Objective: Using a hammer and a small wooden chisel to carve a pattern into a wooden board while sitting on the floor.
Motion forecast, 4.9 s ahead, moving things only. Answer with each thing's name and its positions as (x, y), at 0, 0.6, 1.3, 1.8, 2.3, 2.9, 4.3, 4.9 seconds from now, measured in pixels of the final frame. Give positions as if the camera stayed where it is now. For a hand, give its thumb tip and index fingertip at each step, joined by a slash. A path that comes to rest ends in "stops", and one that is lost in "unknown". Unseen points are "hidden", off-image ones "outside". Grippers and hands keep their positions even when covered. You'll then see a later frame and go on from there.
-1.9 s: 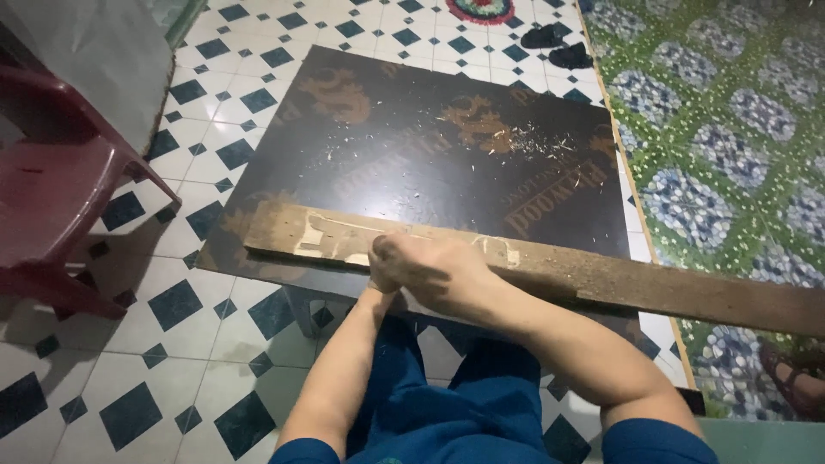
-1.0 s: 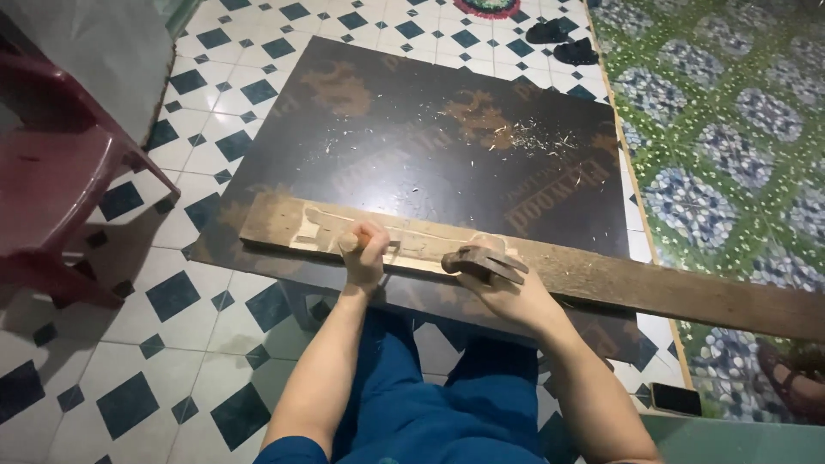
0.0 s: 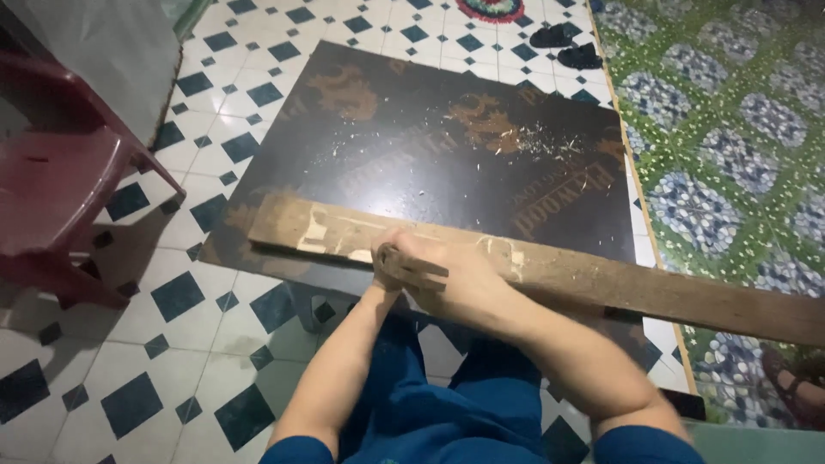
claw hammer: (410, 267) (456, 263) (476, 249) (415, 249) (486, 284) (486, 306) (466, 273) (512, 272)
wooden-handled chisel: (363, 240) (345, 230) (369, 241) (359, 241) (349, 241) (380, 259) (381, 224) (380, 242)
left hand: (414, 240)/(408, 242) (366, 222)/(357, 236) (399, 232)/(392, 246) (399, 234)/(400, 239) (375, 235)/(366, 247) (410, 246)/(400, 261) (393, 225)/(392, 232) (406, 229)/(398, 243)
right hand: (398, 275)/(391, 247) (427, 275)/(437, 259) (442, 261)/(456, 251) (395, 265)/(412, 258) (462, 293)/(471, 283) (465, 299)/(473, 279) (451, 275)/(449, 249) (480, 278)/(486, 244)

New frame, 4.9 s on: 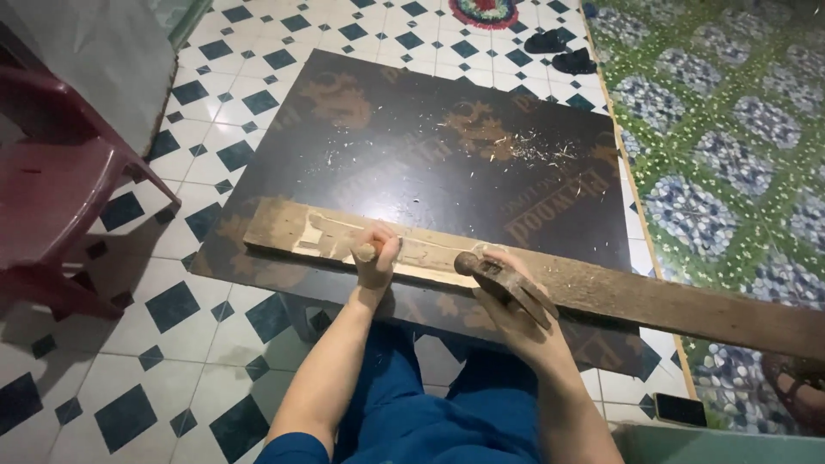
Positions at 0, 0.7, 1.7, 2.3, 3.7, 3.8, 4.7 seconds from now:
claw hammer: (503, 280) (459, 281) (497, 271) (483, 222) (456, 291) (440, 325) (462, 273)
wooden-handled chisel: (371, 249) (396, 248) (369, 214) (357, 217) (393, 290) (392, 288) (379, 267)
left hand: (398, 235)/(390, 249) (419, 239)/(410, 248) (390, 211)/(382, 222) (383, 209)/(384, 222) (419, 275)/(410, 287) (427, 272)/(416, 276) (391, 245)/(398, 268)
right hand: (471, 286)/(477, 251) (438, 286)/(447, 247) (468, 272)/(471, 258) (461, 231)/(474, 219) (460, 284)/(467, 258) (458, 292)/(465, 266) (472, 268)/(481, 246)

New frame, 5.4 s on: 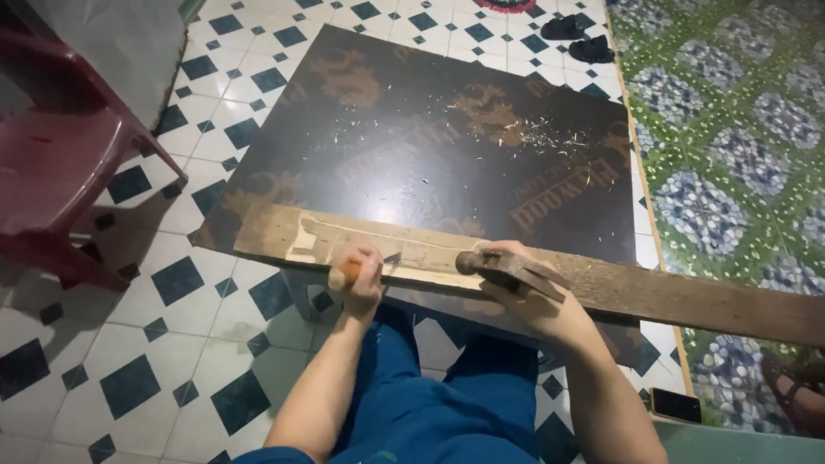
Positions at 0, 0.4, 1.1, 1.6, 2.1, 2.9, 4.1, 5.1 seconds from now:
claw hammer: (508, 271) (446, 288) (426, 325) (500, 276) (514, 292) (483, 305) (435, 274) (520, 276)
wooden-handled chisel: (355, 269) (373, 281) (359, 265) (350, 254) (372, 278) (369, 270) hidden (442, 264)
left hand: (375, 249)/(368, 274) (398, 271)/(393, 275) (410, 262)/(398, 275) (375, 236)/(372, 254) (400, 259)/(389, 279) (391, 256)/(390, 269) (411, 230)/(405, 246) (457, 261)/(446, 265)
right hand: (461, 280)/(480, 267) (427, 303)/(423, 262) (412, 277)/(392, 254) (475, 285)/(465, 247) (469, 302)/(482, 264) (453, 314)/(451, 272) (401, 264)/(387, 241) (487, 285)/(493, 260)

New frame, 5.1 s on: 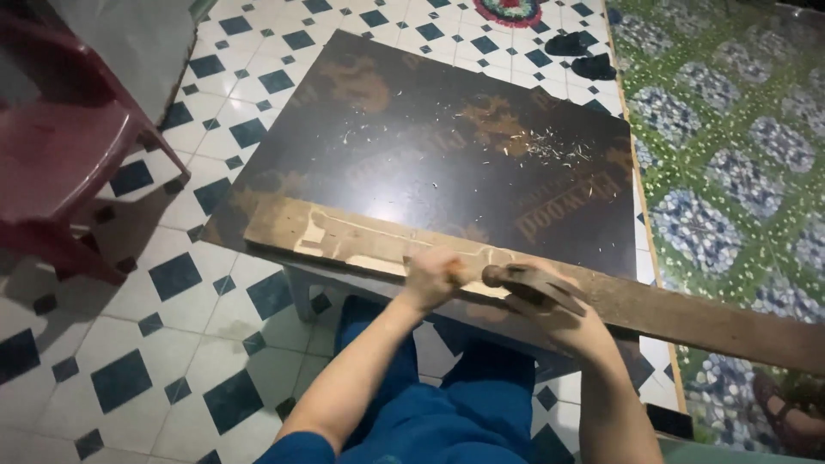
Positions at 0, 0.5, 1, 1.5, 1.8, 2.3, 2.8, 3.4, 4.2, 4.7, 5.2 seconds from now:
claw hammer: (531, 286) (551, 290) (558, 299) (527, 303) (543, 314) (524, 317) (507, 285) (432, 256) (538, 289) (538, 286) (523, 291)
wooden-handled chisel: (450, 271) (468, 266) (455, 269) (456, 264) (378, 218) (384, 242) (379, 245) (378, 238) (377, 227) (375, 215) (370, 235)
left hand: (465, 268)/(455, 272) (503, 271)/(476, 273) (486, 270)/(460, 276) (482, 264)/(463, 272) (400, 210)/(392, 235) (381, 243)/(397, 260) (407, 232)/(401, 250) (407, 233)/(401, 247) (381, 209)/(379, 227) (382, 204)/(374, 196) (383, 227)/(387, 227)
right hand: (498, 294)/(504, 269) (526, 300)/(528, 271) (528, 299)/(535, 269) (518, 289)/(510, 276) (519, 307)/(522, 290) (499, 320)/(505, 294) (468, 301)/(460, 276) (401, 254)/(397, 236) (509, 292)/(525, 313) (518, 278)/(517, 307) (501, 284)/(505, 309)

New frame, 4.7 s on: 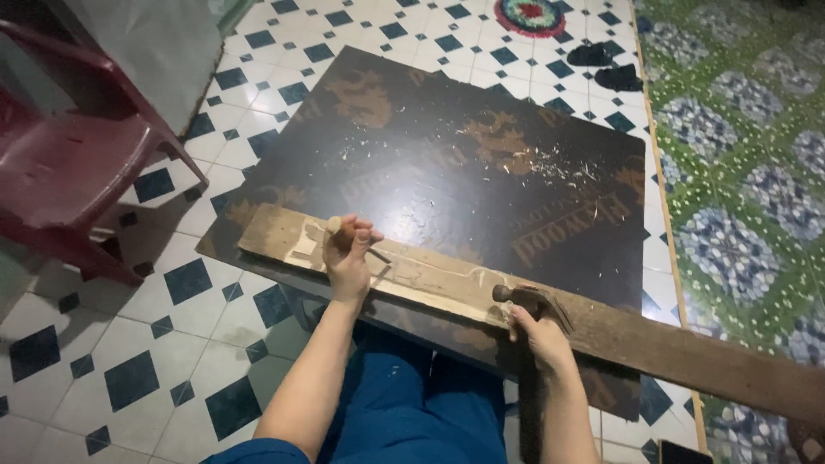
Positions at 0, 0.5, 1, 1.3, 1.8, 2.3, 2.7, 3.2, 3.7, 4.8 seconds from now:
claw hammer: (527, 313) (512, 317) (513, 323) (515, 323) (512, 325) (491, 312) (509, 324) (496, 374) (406, 417) (399, 434)
wooden-handled chisel: (356, 237) (350, 258) (386, 240) (383, 219) (371, 248) (363, 265) (348, 261) (364, 335) (370, 332) (377, 340)
long carved wooden plank: (552, 313) (545, 317) (539, 314) (541, 313) (539, 312) (529, 315) (533, 319) (541, 318) stops
left hand: (363, 226)/(355, 218) (364, 249)/(367, 250) (388, 256)/(388, 247) (391, 234)/(383, 222) (389, 289)/(396, 240) (387, 294)/(388, 254) (357, 266)/(366, 253) (365, 351)/(368, 332) (373, 341)/(372, 332) (381, 354)/(386, 337)
right hand: (505, 305)/(506, 334) (489, 309)/(494, 335) (487, 313)/(498, 337) (493, 314)/(492, 342) (494, 320)/(493, 349) (469, 311)/(478, 320) (487, 321)/(493, 338) (464, 378)/(476, 343) (391, 422)/(391, 387) (363, 417)/(361, 397)

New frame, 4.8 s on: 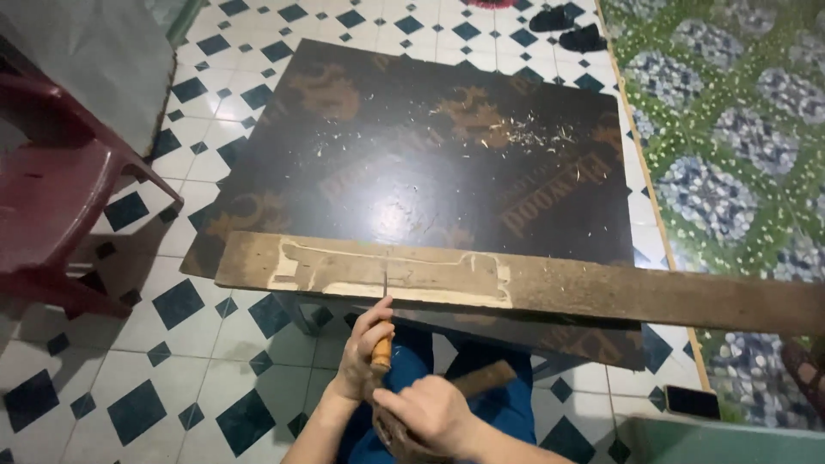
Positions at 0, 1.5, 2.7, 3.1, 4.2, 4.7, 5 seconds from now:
claw hammer: (419, 423) (525, 286) (416, 194) (412, 153) (419, 121) (418, 115) (409, 95)
wooden-handled chisel: (383, 334) (364, 237) (385, 189) (387, 195) (385, 190) (387, 194) (391, 197)
left hand: (388, 347)/(391, 329) (366, 244)/(374, 225) (390, 185)/(379, 174) (383, 185)/(395, 200) (387, 189)/(389, 184) (389, 193)/(391, 189) (394, 197)/(396, 193)
right hand: (380, 412)/(375, 393) (498, 293)/(494, 260) (400, 215)/(389, 192) (391, 164)/(392, 149) (391, 123)/(404, 139) (381, 97)/(403, 131) (376, 90)/(399, 122)

